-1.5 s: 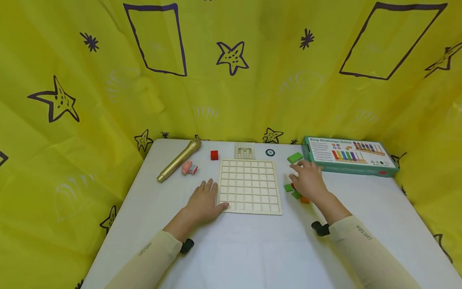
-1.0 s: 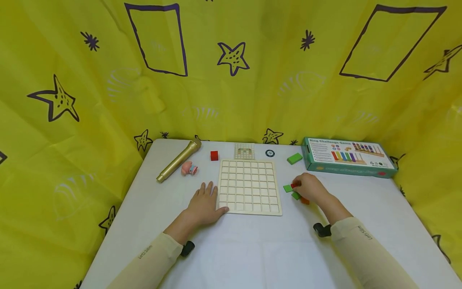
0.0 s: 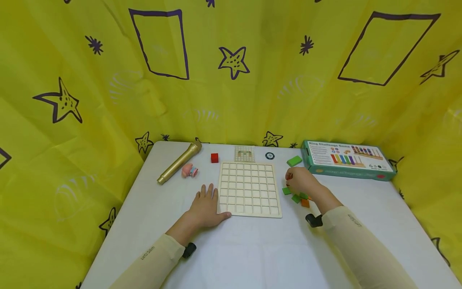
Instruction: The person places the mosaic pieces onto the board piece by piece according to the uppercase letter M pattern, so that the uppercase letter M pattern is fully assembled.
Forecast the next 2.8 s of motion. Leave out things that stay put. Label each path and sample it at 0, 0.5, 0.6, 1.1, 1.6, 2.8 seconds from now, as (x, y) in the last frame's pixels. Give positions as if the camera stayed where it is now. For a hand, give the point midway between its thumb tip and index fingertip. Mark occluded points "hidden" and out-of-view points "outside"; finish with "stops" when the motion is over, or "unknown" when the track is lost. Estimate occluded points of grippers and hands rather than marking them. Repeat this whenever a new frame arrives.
red quarter-circle mosaic tile: (288, 177) (268, 175) (264, 175) (247, 173) (234, 177) (233, 179)
right hand: (289, 182) (272, 175) (269, 174) (252, 174) (239, 176) (236, 179)

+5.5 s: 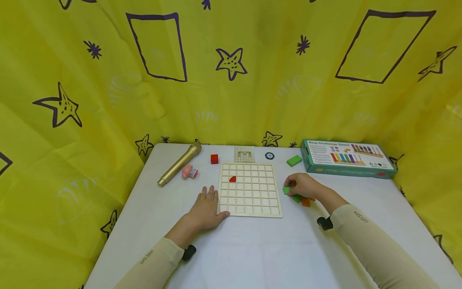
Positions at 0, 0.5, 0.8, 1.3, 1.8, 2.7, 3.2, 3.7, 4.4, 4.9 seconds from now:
green square mosaic tile: (287, 190) (286, 188) (282, 182) (269, 177) (255, 175) (242, 178) stops
right hand: (290, 191) (291, 187) (287, 180) (274, 176) (259, 174) (245, 176) (243, 178) (243, 179) (247, 179) (268, 180)

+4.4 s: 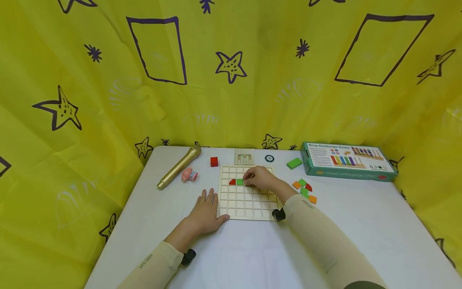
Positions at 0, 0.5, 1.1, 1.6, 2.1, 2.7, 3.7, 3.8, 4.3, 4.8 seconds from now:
orange square mosaic tile: (313, 199) hidden hidden hidden hidden (312, 198) (304, 191) (300, 189) (285, 182) (273, 178)
right hand: (247, 182) (268, 182) (289, 187) (304, 192) (312, 197) (315, 200) (307, 191) (304, 189) (288, 182) (276, 178)

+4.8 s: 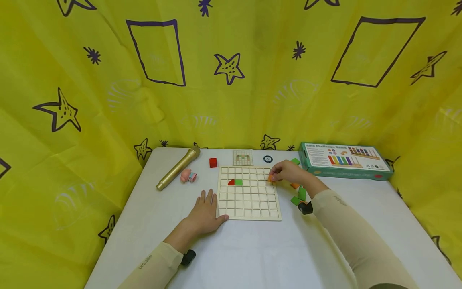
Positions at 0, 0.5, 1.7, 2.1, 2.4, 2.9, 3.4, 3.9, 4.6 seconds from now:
orange square mosaic tile: (271, 178) (263, 178) (249, 181) stops
right hand: (274, 178) (264, 178) (252, 180) (249, 182) (249, 182) (249, 183) (254, 180) (275, 181) (292, 193)

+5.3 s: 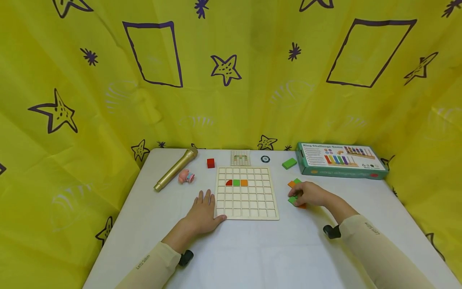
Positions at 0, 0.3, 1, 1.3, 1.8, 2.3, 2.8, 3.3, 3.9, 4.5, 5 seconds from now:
green square mosaic tile: (292, 200) (293, 200) (289, 196) (283, 190) (274, 181) (266, 180) (260, 179) (254, 181) stops
right hand: (295, 202) (296, 203) (293, 196) (286, 189) (277, 182) (269, 179) (263, 179) (257, 179) (255, 180) stops

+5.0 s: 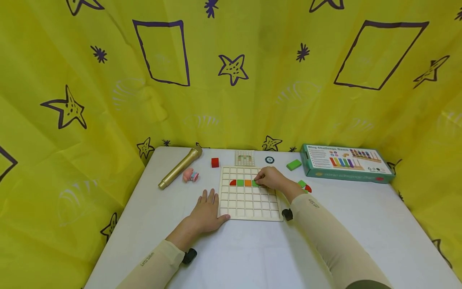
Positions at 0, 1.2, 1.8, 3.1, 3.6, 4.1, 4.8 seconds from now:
red quarter-circle mosaic tile: (308, 188) (308, 188) hidden (307, 187) (307, 186) (304, 186) (292, 182)
right hand: (259, 182) (264, 182) (280, 183) (309, 187) (311, 188) (308, 187) (296, 182)

